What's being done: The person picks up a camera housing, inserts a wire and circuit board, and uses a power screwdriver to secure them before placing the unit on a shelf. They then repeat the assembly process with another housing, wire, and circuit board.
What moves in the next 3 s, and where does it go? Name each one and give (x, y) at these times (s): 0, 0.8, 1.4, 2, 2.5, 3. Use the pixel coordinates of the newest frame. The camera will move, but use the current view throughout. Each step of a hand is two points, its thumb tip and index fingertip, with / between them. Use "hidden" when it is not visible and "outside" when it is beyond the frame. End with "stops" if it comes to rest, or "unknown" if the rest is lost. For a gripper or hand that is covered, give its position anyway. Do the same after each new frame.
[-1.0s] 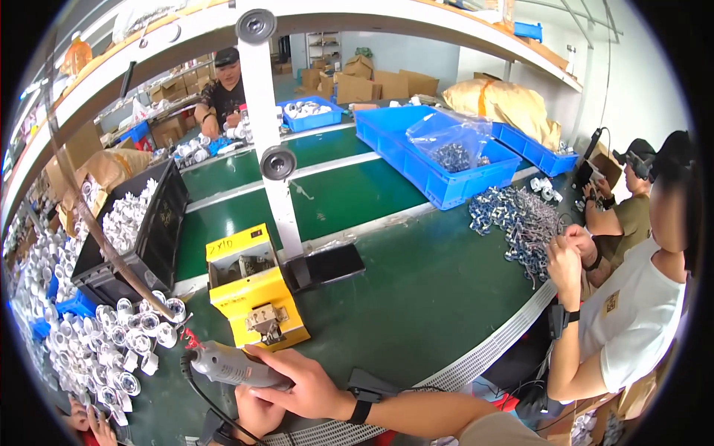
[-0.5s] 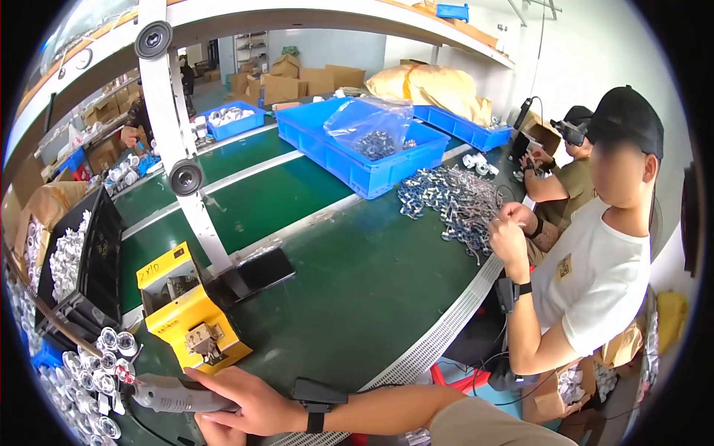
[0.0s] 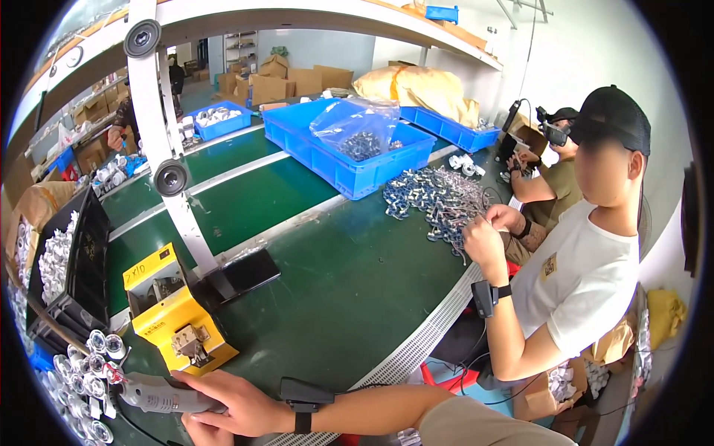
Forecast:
gray electric screwdriver: (167, 397) (168, 396) (167, 396) (195, 374) (206, 362) (175, 400)
left hand: (224, 410)/(217, 399) (225, 410)/(217, 401) (230, 409)/(221, 401) (242, 404)/(224, 391) (241, 402)/(224, 388) (238, 417)/(230, 409)
right hand: (201, 414)/(178, 368) (206, 417)/(179, 367) (203, 415)/(181, 363) (217, 399)/(200, 361) (226, 394)/(210, 355) (207, 422)/(196, 364)

